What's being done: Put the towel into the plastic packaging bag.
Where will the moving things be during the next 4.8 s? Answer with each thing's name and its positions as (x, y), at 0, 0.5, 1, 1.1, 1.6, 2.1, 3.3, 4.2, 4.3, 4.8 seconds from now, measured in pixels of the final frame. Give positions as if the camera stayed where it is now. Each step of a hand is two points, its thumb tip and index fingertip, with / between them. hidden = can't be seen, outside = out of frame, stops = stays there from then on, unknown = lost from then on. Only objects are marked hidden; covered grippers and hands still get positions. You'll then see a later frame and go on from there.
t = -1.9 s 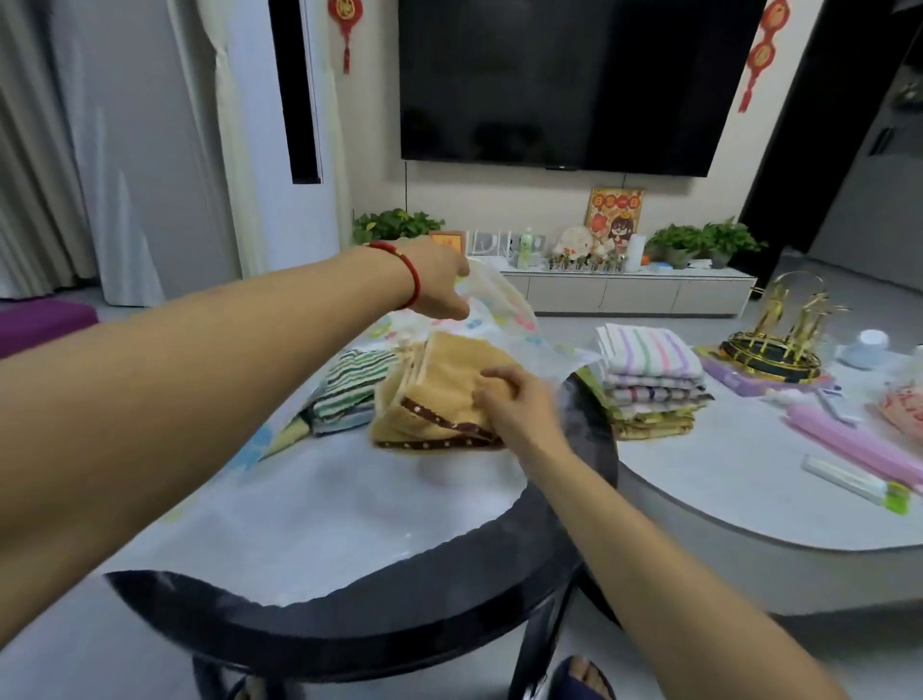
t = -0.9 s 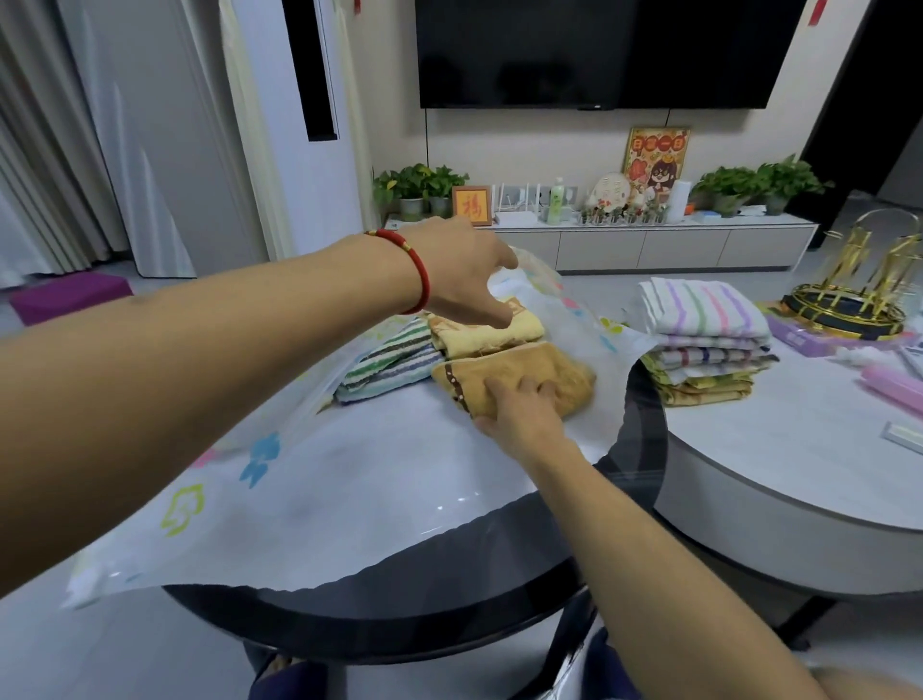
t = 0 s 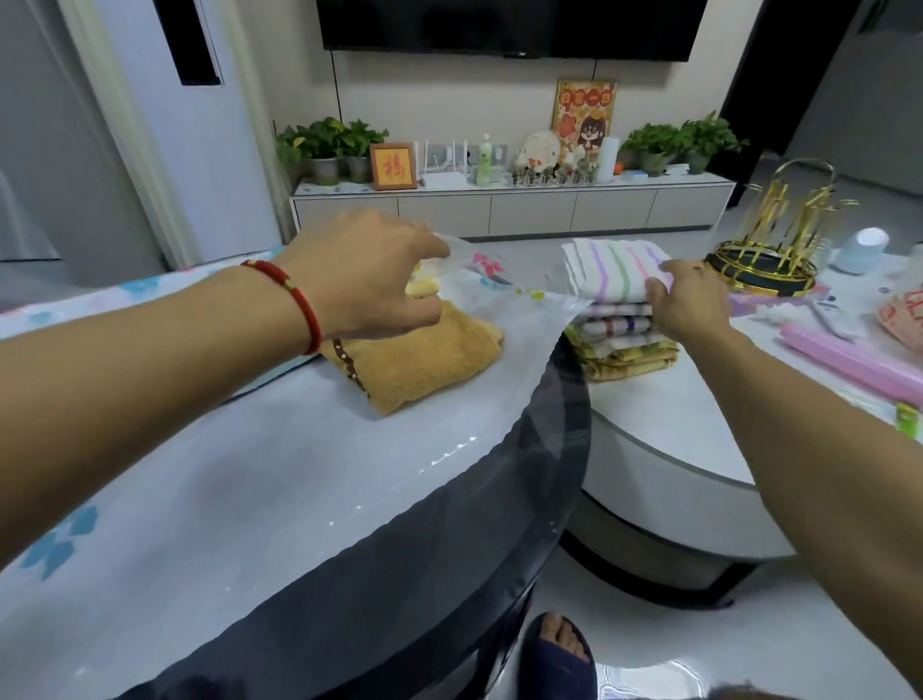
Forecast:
floral plastic packaging bag: (267, 440) (266, 423) (204, 464) (176, 462) (194, 423) (162, 431) (183, 388) (194, 409) (185, 403) (162, 415)
pastel striped white towel: (617, 270) (624, 284) (449, 470) (295, 399) (260, 419) (278, 426) stops
red and blue striped towel: (617, 315) (617, 315) (617, 315) (617, 315) (617, 315) (617, 315) (662, 315) (10, 572) (38, 555) outside
left hand: (449, 296)/(453, 238) (429, 298)/(436, 259) (317, 268)/(321, 194) (299, 224)/(295, 159) (303, 235)/(300, 176) (354, 309)/(366, 253) (368, 336)/(363, 310) (222, 188)/(203, 212) (220, 194)/(211, 216) (221, 211)/(209, 260)
right hand: (655, 278)/(667, 268) (661, 272)/(655, 252) (483, 379)/(453, 367) (368, 342)/(342, 319) (286, 467)/(294, 424) (508, 376)/(511, 382) (692, 262)/(683, 242) (98, 546)/(89, 512) (169, 520)/(129, 472) (9, 565)/(13, 521)

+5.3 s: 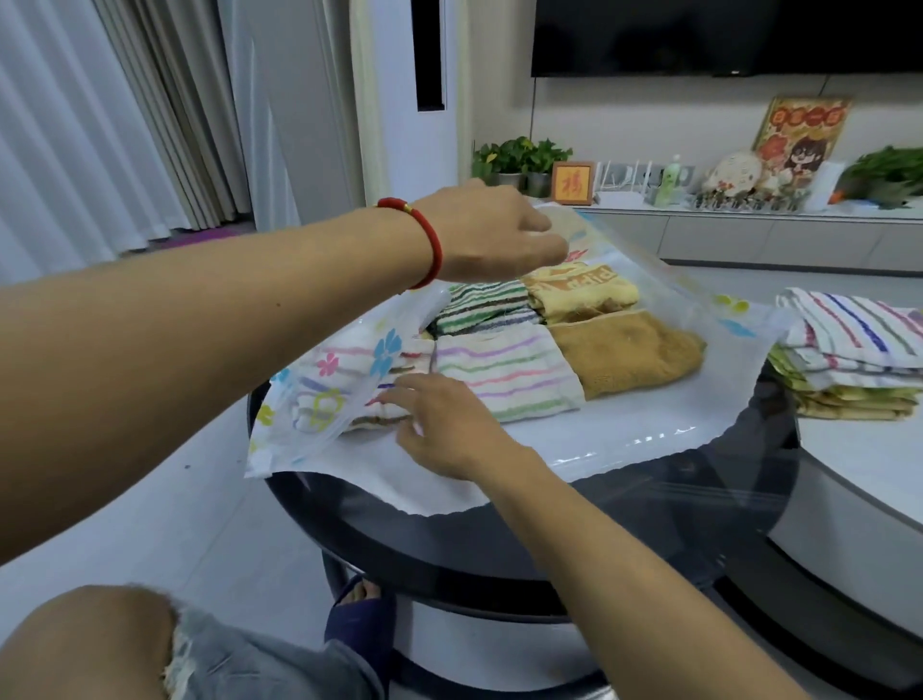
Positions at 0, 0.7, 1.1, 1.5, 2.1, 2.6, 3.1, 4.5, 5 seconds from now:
floral plastic packaging bag: (490, 346) (525, 358) (546, 347) (512, 350) (512, 330) (532, 346) (585, 336) (502, 349) (492, 352)
red and blue striped towel: (361, 387) (398, 398) stops
red and blue striped towel: (854, 336) (850, 330) (839, 329) outside (632, 308) (642, 338) stops
yellow lettered towel: hidden hidden hidden (911, 312) (911, 312) (911, 312) (852, 332) (512, 339) (533, 356)
left hand: (569, 239)/(538, 247) (721, 311)/(672, 285) (725, 297)/(721, 272) (677, 291)/(684, 254) (737, 172)/(677, 199) (748, 307)/(730, 277) (752, 328)/(739, 312) (619, 177)/(571, 203) (670, 296)/(646, 273)
right hand: (403, 420)/(383, 393) (905, 343)/(902, 343) (896, 341)/(886, 322) outside (624, 339)/(631, 319) (846, 351)/(829, 359) (861, 358)/(881, 346) (510, 395)/(507, 377) (739, 382)/(722, 388)

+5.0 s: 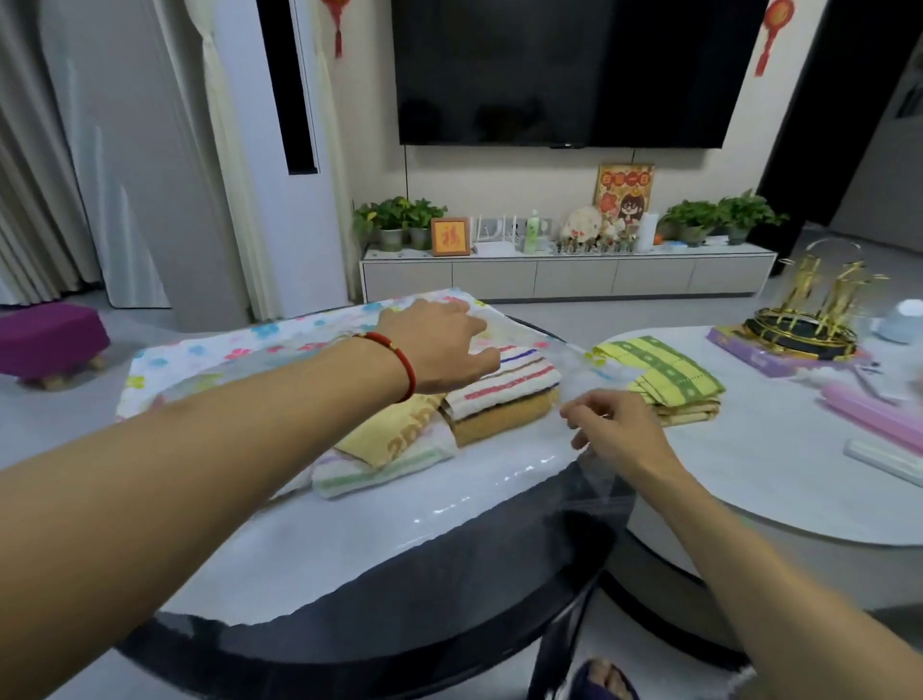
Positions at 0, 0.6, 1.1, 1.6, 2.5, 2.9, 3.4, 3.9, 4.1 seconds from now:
floral plastic packaging bag: (346, 419) (375, 385) (404, 384) (335, 412) (329, 419) (319, 392) (362, 440) (389, 445) (397, 439)
green and yellow towel: (660, 369) (646, 367) (647, 366) (663, 434) (327, 531) (207, 412) (234, 501) stops
yellow lettered towel: (685, 410) (685, 410) (685, 410) (685, 410) (685, 410) (685, 410) (685, 410) (685, 410) (647, 381)
left hand: (498, 348)/(483, 327) (545, 349)/(538, 332) (535, 349)/(538, 336) (432, 430)/(443, 390) (279, 441)/(322, 309) (290, 374)/(317, 234) (424, 436)/(430, 352) (525, 423)/(518, 361) (549, 408)/(542, 348)
right hand: (575, 413)/(563, 420) (675, 389)/(671, 383) (672, 372)/(665, 356) (661, 389)/(646, 379) (379, 475)/(350, 440) (214, 439)/(235, 391) (540, 467)/(526, 477) (673, 403)/(667, 407) (674, 392)/(668, 393)

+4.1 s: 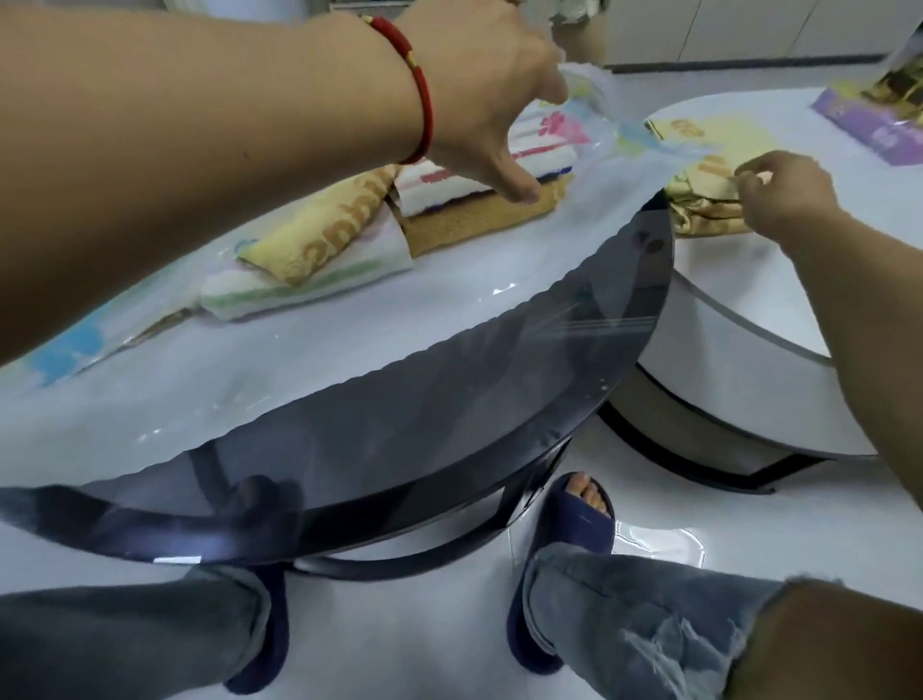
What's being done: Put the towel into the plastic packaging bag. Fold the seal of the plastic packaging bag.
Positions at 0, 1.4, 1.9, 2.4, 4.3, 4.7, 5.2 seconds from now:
floral plastic packaging bag: (303, 238) hidden hidden (239, 226) hidden (162, 206) (186, 212)
yellow lettered towel: (710, 162) hidden (384, 139) stops
yellow lettered towel: (710, 221) (710, 221) (710, 221) (733, 259) hidden (229, 174) (229, 174)

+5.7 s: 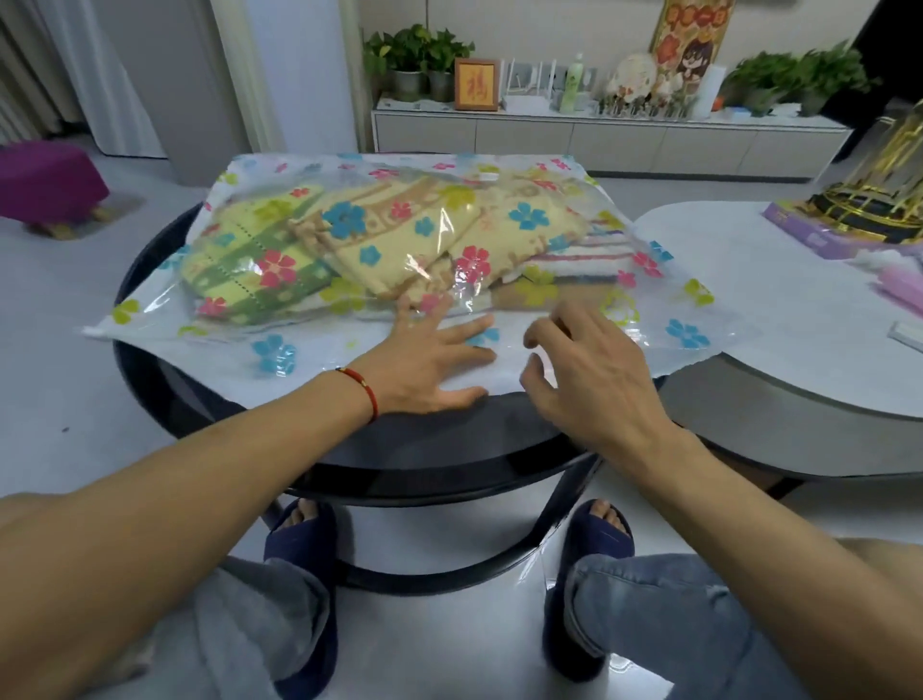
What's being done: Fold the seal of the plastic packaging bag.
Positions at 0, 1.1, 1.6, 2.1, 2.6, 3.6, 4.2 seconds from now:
floral plastic packaging bag: (411, 260) (401, 268) (390, 267) (385, 267) (388, 262) (388, 255) (396, 261)
left hand: (483, 393)/(497, 356) (107, 366)/(115, 361) (113, 344)/(136, 357) (105, 341)/(82, 297) (235, 354)/(248, 340) (402, 352)/(402, 359) (368, 360)/(394, 358)
right hand: (539, 356)/(546, 354) (134, 373)/(122, 358) (176, 371)/(183, 368) (219, 382)/(219, 375) (269, 357)/(266, 347) (509, 355)/(506, 353) (707, 370)/(707, 348)

